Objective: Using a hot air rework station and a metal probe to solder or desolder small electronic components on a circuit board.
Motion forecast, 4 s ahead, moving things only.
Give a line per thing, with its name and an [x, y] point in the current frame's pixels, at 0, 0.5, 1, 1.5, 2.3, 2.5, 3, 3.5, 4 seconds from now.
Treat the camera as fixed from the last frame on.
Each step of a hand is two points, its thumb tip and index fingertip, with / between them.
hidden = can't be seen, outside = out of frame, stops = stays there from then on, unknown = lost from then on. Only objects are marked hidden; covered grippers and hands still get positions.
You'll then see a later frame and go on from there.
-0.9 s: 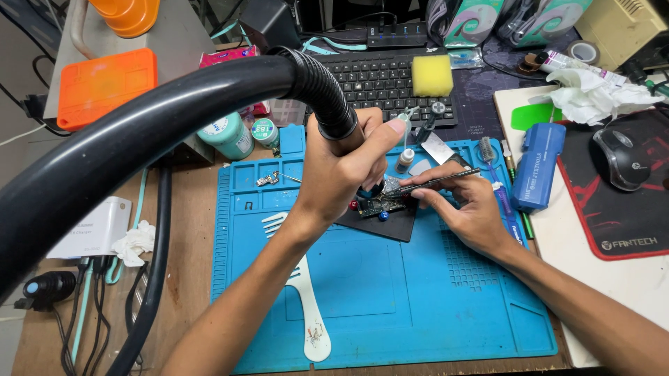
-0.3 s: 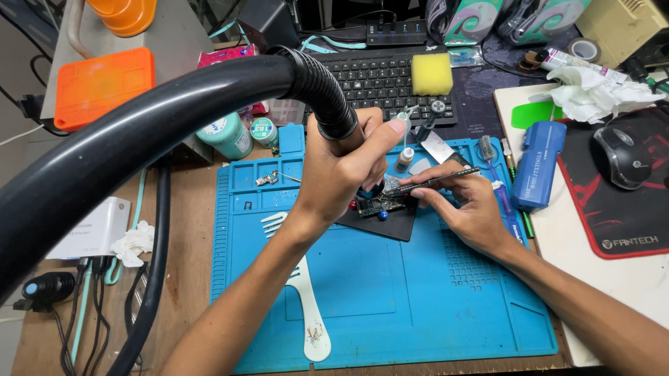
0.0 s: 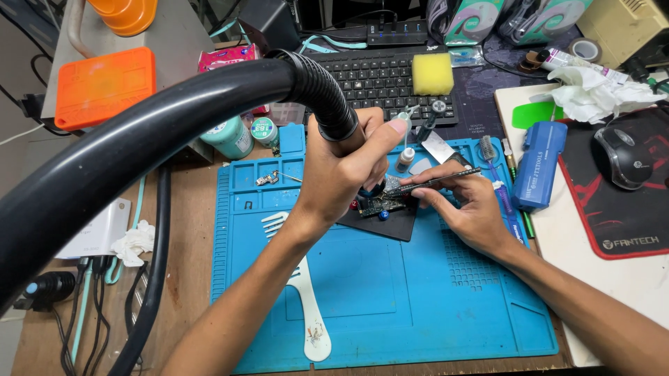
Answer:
black hot air gun with hose: [346, 142] [346, 142] [343, 140] [338, 137] [335, 135] [332, 134] [328, 132] [322, 127] [216, 120]
thin metal probe: [432, 182] [431, 182] [431, 182] [432, 182] [431, 182] [430, 182] [429, 183] [432, 179] [411, 185]
left hand: [402, 126]/[366, 167] [400, 126]/[365, 167] [400, 126]/[363, 165] [395, 122]/[361, 164] [393, 116]/[359, 164] [391, 115]/[359, 163] [388, 113]/[358, 162] [383, 109]/[353, 159] [304, 124]/[239, 155]
right hand: [416, 191]/[411, 180] [416, 191]/[413, 180] [416, 192]/[413, 180] [416, 192]/[413, 180] [416, 190]/[413, 180] [415, 192]/[412, 180] [415, 191]/[412, 179] [419, 188]/[416, 176] [391, 196]/[386, 189]

